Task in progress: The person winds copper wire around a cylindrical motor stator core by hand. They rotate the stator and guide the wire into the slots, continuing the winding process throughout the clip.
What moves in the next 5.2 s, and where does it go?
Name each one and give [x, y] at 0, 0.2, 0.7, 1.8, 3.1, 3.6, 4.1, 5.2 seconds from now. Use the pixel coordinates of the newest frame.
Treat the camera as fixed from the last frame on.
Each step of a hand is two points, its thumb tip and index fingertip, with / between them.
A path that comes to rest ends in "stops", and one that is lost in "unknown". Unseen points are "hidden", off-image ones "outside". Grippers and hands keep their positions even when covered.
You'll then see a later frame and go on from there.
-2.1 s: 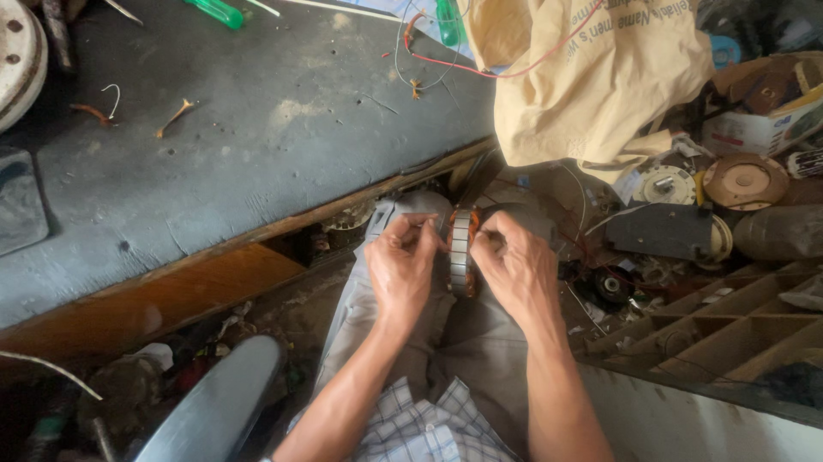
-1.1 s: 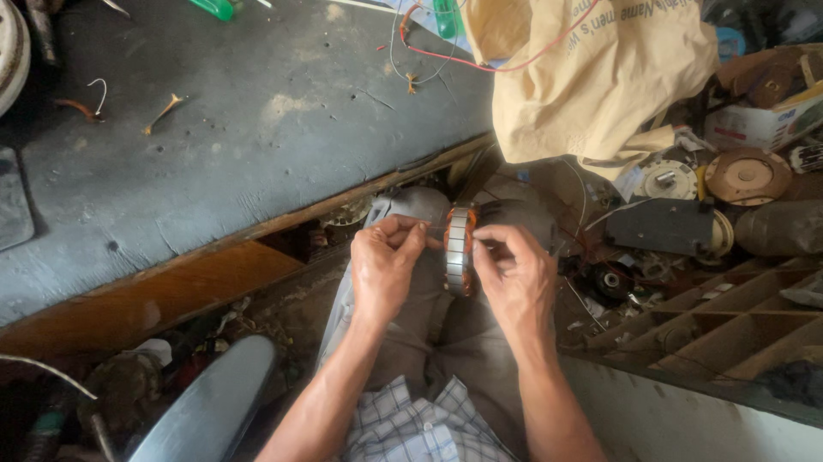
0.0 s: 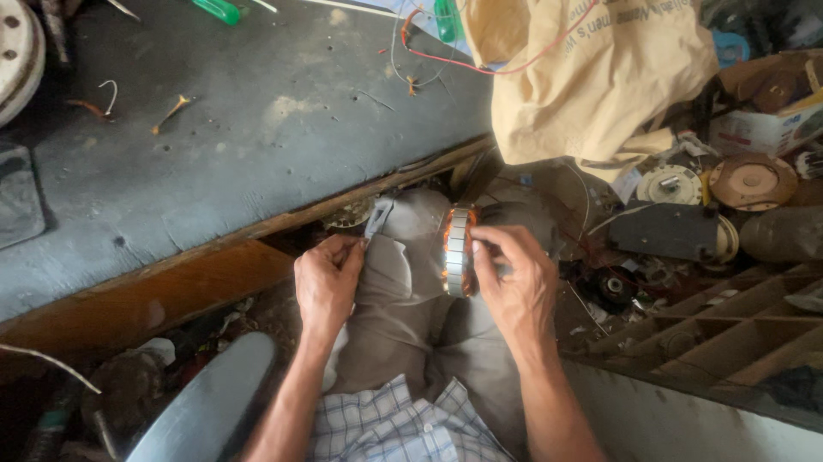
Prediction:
motor stator with copper coils and shaft: [458, 250] [461, 224] [461, 224] [449, 247] [455, 246] stops
left hand: [359, 243]/[356, 239] [353, 244]/[353, 236] [369, 276]/[373, 231] [428, 245]/[429, 199] [438, 234]/[426, 198] [421, 230]/[407, 195] [386, 251]/[373, 205] [379, 280]/[369, 237]
right hand: [476, 242]/[474, 225] [423, 247]/[420, 223] [398, 284]/[394, 271] [476, 233]/[472, 228] [477, 237]/[481, 229] [474, 240]/[478, 227] [475, 242]/[477, 228] [439, 288]/[457, 182]

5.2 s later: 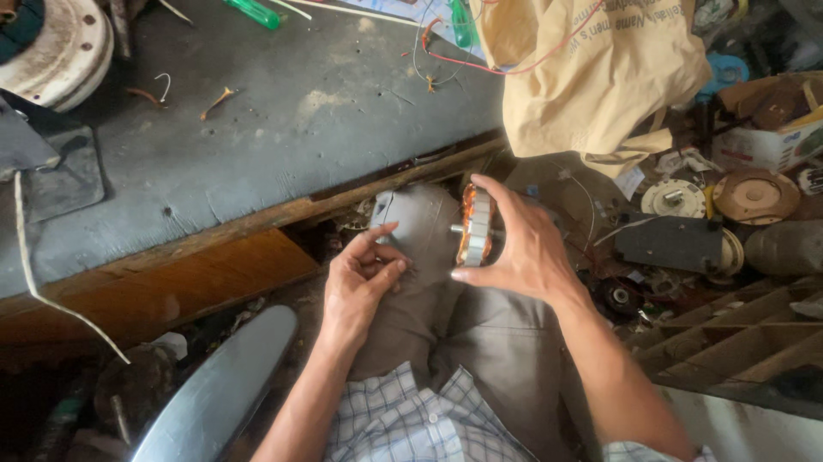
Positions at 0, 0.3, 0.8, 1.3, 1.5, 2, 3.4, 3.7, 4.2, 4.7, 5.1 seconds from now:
motor stator with copper coils and shaft: [476, 228] [462, 230] [456, 227] [464, 219] [464, 219] [464, 219] [464, 219] [462, 223] stops
thin copper wire: [431, 237] [428, 240] [426, 238] [433, 228] [433, 229] hidden hidden hidden hidden hidden [433, 204]
left hand: [402, 265]/[394, 226] [403, 282]/[397, 241] [392, 288]/[387, 250] [419, 333]/[414, 277] [422, 335]/[421, 282] [445, 328]/[458, 267] [437, 235]/[429, 171] [437, 228]/[425, 163] [441, 210]/[435, 163] [419, 204]/[426, 182] [405, 205]/[401, 169]
right hand: [460, 274]/[480, 174] [455, 276]/[458, 183] [457, 241]/[463, 190] [427, 277]/[415, 262] [427, 269]/[416, 259] [439, 271]/[434, 262] [466, 230]/[463, 222] [484, 219]/[482, 211] [491, 208]/[490, 204] [490, 217]/[491, 207] [487, 222]/[487, 208]

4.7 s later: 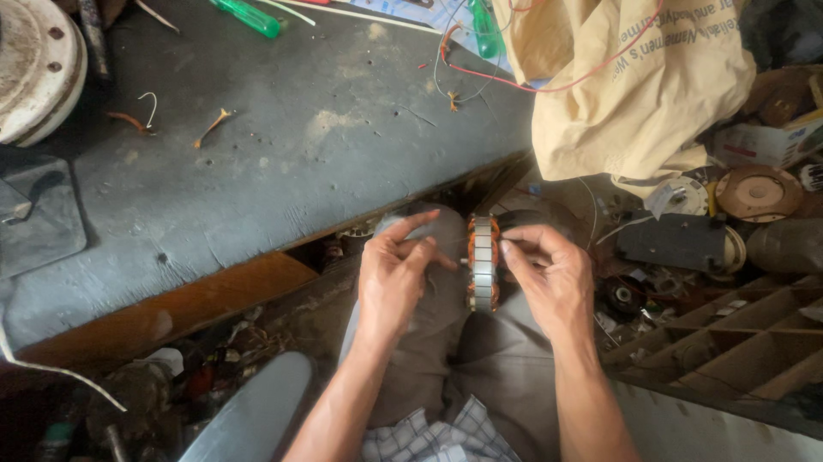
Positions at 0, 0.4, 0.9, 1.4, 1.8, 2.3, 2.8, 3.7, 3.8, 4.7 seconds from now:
thin copper wire: hidden [445, 237] [418, 247] hidden hidden hidden hidden hidden hidden hidden
left hand: [430, 239]/[437, 213] [414, 238]/[408, 199] [359, 266]/[342, 225] [373, 274]/[352, 223] [447, 258]/[439, 198] [449, 263]/[439, 180] [450, 242]/[426, 178] [439, 253]/[420, 186] [435, 252]/[418, 184] [421, 259]/[418, 198]
right hand: [506, 248]/[506, 236] [504, 255]/[503, 239] [496, 249]/[495, 231] [408, 310]/[409, 300] [465, 293]/[453, 287] [507, 236]/[500, 236] [502, 238]/[501, 232] [500, 251]/[499, 237] stops

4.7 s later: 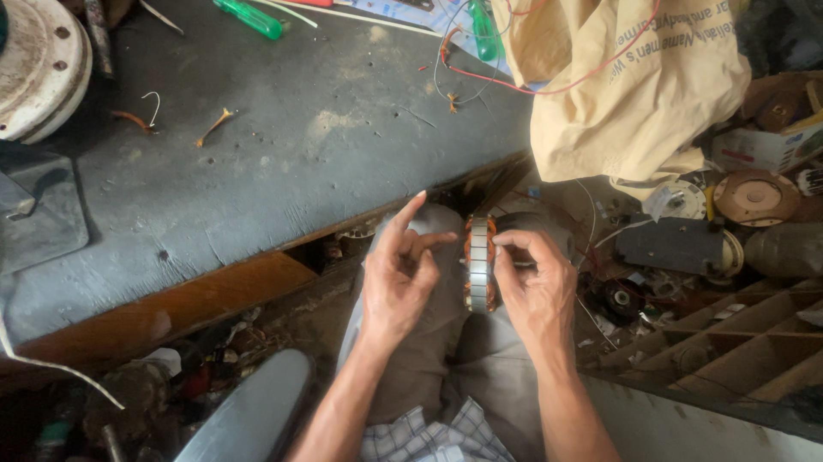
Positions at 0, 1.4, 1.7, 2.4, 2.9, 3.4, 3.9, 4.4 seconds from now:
motor stator with copper coils and shaft: [478, 262] [476, 245] [476, 245] [480, 264] stops
left hand: [422, 258]/[419, 198] [395, 283]/[391, 227] [426, 263]/[405, 199] [460, 252]/[441, 183] [461, 261]/[435, 190] [460, 259]/[419, 195] [460, 269]/[433, 195] [455, 254]/[427, 190]
right hand: [499, 252]/[498, 239] [445, 286]/[432, 280] [442, 290]/[428, 282] [498, 259]/[498, 246] [498, 263]/[497, 245] [498, 263]/[498, 241] [499, 263]/[501, 238] [499, 260]/[498, 232]

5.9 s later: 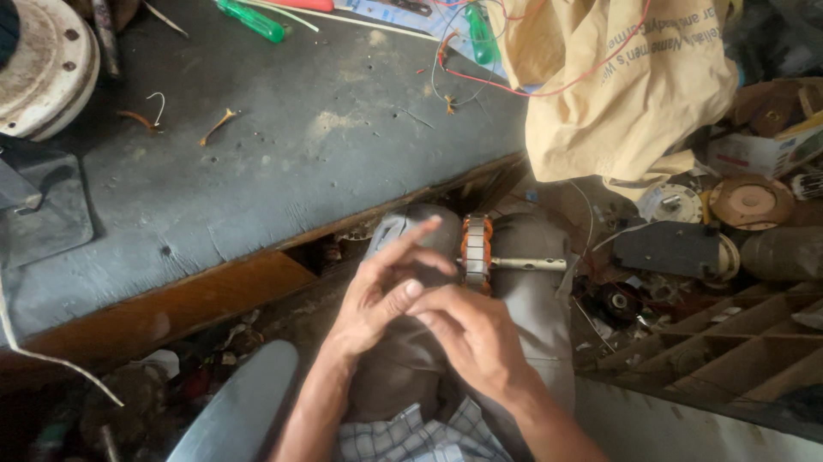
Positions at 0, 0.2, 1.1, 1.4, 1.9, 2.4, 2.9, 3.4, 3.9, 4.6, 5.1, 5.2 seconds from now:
left hand: [421, 287]/[433, 222] [443, 291]/[441, 220] [440, 234]/[445, 214] [432, 235]/[449, 222] [402, 221]/[423, 218] [387, 215]/[405, 213] [375, 242]/[383, 229] [373, 262]/[384, 247] [426, 264]/[444, 254] [453, 252]/[452, 233] [451, 251]/[444, 229] [449, 245]/[442, 224]
right hand: [420, 312]/[417, 305] [467, 285]/[457, 279] [501, 237]/[499, 226] [494, 242]/[497, 222] [496, 243]/[498, 224] [500, 246]/[504, 225] [497, 246]/[496, 228] [411, 296]/[399, 267] [421, 299]/[424, 288] [508, 251]/[508, 248] [505, 260]/[510, 256] [506, 260]/[511, 253]

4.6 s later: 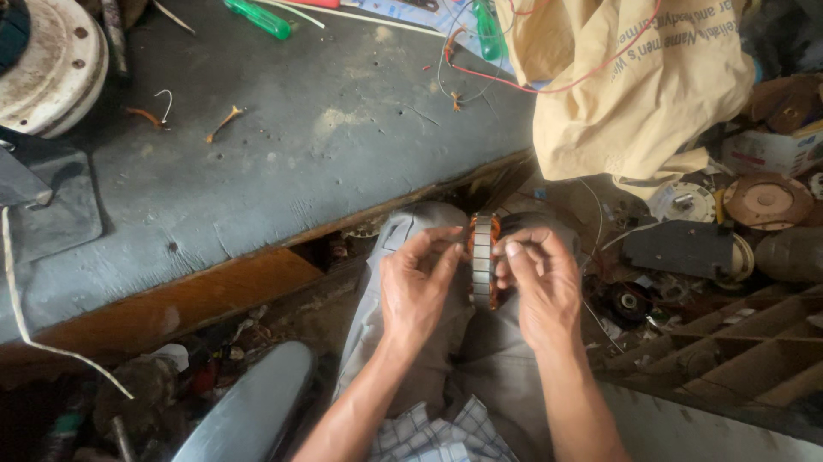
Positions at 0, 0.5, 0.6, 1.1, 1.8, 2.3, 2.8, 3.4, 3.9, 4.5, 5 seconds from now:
left hand: [456, 250]/[456, 232] [454, 249]/[448, 227] [453, 244]/[446, 222] [450, 242]/[444, 223] [448, 240]/[447, 222] [442, 235]/[445, 218] [429, 232]/[432, 214] [390, 263]/[377, 222] [404, 313]/[378, 245] [431, 277]/[372, 206] [429, 274]/[414, 209]
right hand: [512, 250]/[512, 246] [510, 259]/[515, 254] [511, 258]/[515, 251] [510, 254]/[513, 246] [505, 251]/[504, 236] [503, 253]/[501, 239] [502, 260]/[502, 245] [502, 251]/[500, 232] [414, 280]/[403, 265] [402, 267]/[410, 272] [393, 250]/[389, 245]

